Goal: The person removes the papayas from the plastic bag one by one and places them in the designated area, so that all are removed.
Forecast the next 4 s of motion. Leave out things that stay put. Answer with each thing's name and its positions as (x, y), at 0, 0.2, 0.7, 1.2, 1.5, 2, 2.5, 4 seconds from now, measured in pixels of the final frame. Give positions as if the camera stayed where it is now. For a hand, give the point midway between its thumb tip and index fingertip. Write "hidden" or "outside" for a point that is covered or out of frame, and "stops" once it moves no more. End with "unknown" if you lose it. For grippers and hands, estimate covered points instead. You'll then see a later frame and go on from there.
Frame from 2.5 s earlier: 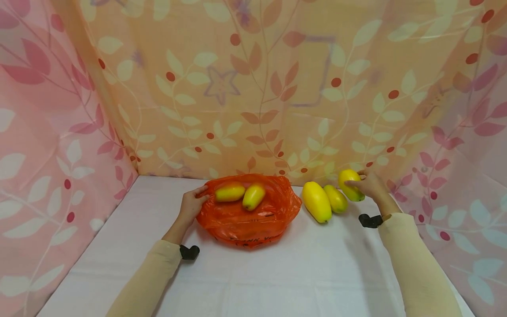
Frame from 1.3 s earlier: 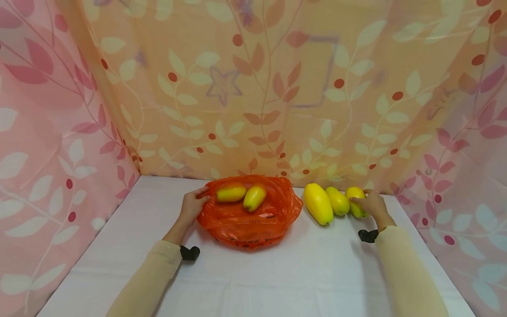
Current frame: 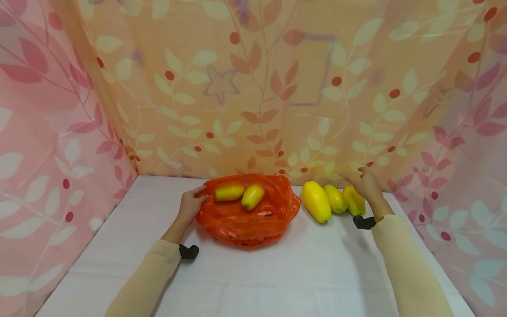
right hand: (352, 172) (344, 167) (321, 159) (296, 161) (280, 164) (261, 172) (252, 182) (248, 193)

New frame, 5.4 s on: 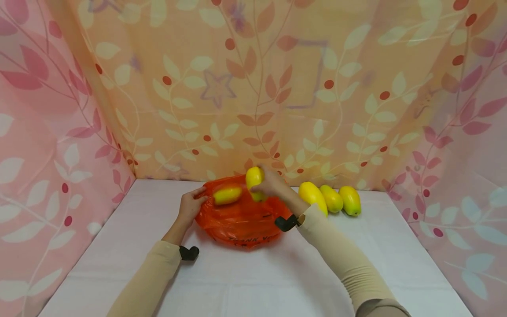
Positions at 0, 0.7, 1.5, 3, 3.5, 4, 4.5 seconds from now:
yellow-green papaya: (256, 183) (276, 173) (308, 170) (356, 180) (365, 185) (372, 197) (370, 204)
right hand: (252, 178) (274, 167) (307, 166) (358, 176) (367, 180) (375, 191) (369, 199)

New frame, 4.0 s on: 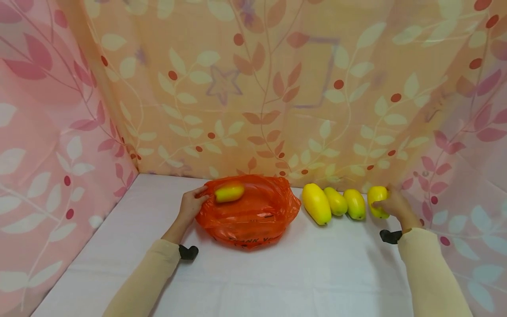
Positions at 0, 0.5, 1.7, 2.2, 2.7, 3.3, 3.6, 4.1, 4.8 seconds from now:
yellow-green papaya: (379, 202) (377, 209) (378, 212) stops
right hand: (381, 195) (375, 203) (382, 207) (386, 208) unknown

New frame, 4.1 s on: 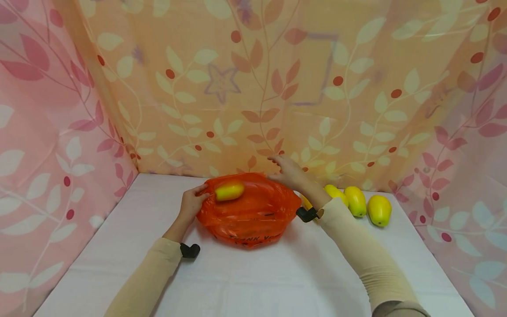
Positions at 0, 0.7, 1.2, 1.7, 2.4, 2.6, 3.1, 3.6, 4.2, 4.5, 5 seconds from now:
yellow-green papaya: (229, 191) (229, 191) (229, 191) (227, 193) (227, 197) (227, 197) (227, 200) (228, 197) (230, 192) (233, 189) (239, 182)
right hand: (266, 168) (241, 179) (233, 188) (227, 194) (227, 198) (227, 198) (227, 200) (228, 198) (231, 193) (234, 189) (240, 182)

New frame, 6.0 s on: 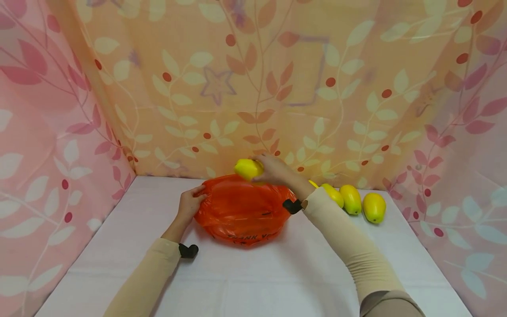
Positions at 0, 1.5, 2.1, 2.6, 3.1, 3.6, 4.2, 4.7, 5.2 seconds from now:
yellow-green papaya: (250, 169) (285, 166) (309, 178) (329, 193) (342, 208) (347, 219) (348, 222) (345, 222) (345, 226)
right hand: (250, 169) (285, 166) (309, 178) (328, 191) (343, 207) (348, 218) (349, 221) stops

